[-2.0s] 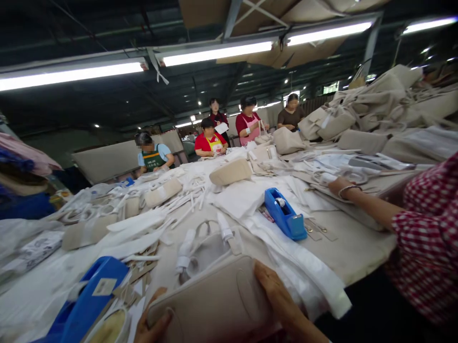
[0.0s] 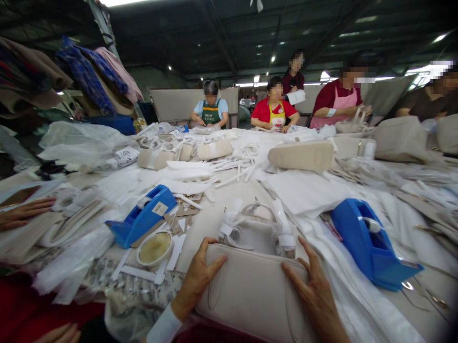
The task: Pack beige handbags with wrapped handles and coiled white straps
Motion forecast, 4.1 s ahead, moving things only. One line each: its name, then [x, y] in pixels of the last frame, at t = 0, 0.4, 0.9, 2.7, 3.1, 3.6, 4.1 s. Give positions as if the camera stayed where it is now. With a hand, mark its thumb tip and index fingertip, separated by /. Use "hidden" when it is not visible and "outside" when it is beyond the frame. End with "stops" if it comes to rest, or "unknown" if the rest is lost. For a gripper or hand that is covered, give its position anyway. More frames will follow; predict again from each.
beige handbag with wrapped handles: [252, 286] [249, 287] [243, 285] [249, 249] [247, 290] [251, 286] [258, 282]
left hand: [224, 258]/[218, 248] [224, 258]/[220, 249] [229, 232]/[226, 228] [230, 241]/[235, 231] [241, 251]/[248, 253] [247, 259]/[257, 249] [249, 262]/[255, 255]
right hand: [288, 265]/[302, 244] [258, 249]/[250, 241] [252, 245]/[246, 230] [248, 246]/[240, 225] [258, 249]/[249, 227] [255, 250]/[243, 230] [281, 239]/[295, 220]

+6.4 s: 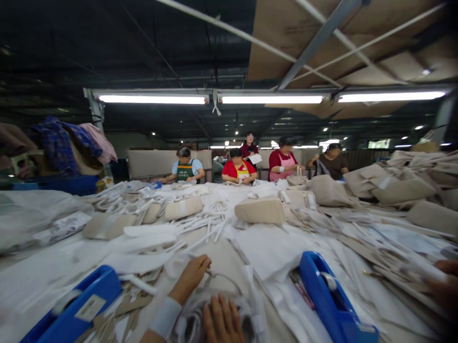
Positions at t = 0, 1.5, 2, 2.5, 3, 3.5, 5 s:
beige handbag with wrapped handles: [225, 333] outside outside outside outside outside outside
left hand: [210, 257]/[211, 268] [238, 292]/[237, 299] [235, 292]/[236, 302] [230, 309]/[239, 297] [225, 292]/[233, 287] [236, 285]/[234, 288] [230, 275]/[233, 280]
right hand: [213, 327]/[203, 305] outside unknown

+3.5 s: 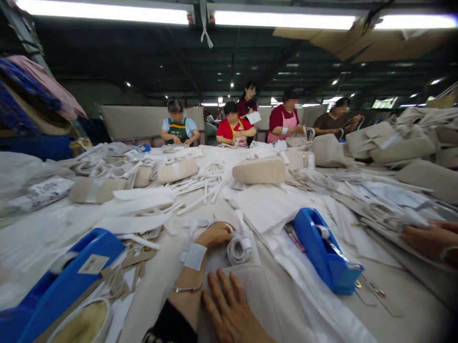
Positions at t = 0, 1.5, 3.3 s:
left hand: [235, 239]/[234, 241] [229, 231]/[232, 235] [229, 230]/[230, 235]
right hand: [209, 316]/[202, 292] [294, 240]/[290, 259] unknown

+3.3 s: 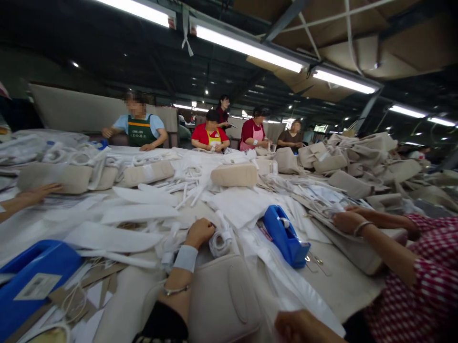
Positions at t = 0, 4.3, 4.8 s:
beige handbag with wrapped handles: [211, 291] [178, 303] outside
long white paper strip: hidden [191, 230] [196, 221]
left hand: [210, 230]/[210, 235] [187, 226]/[188, 228] [195, 231]/[197, 225]

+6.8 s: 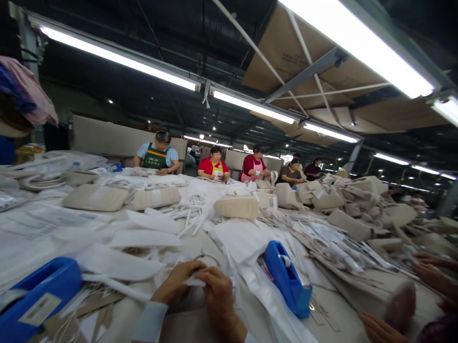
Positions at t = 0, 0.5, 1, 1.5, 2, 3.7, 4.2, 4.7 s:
long white paper strip: [195, 281] [192, 303] outside outside [197, 331] [198, 340] outside outside
left hand: [199, 282]/[208, 277] [198, 279]/[206, 273] [195, 280]/[206, 274] [194, 280]/[205, 274] outside outside outside outside
right hand: [203, 280]/[192, 283] [196, 304]/[185, 315] outside outside outside unknown

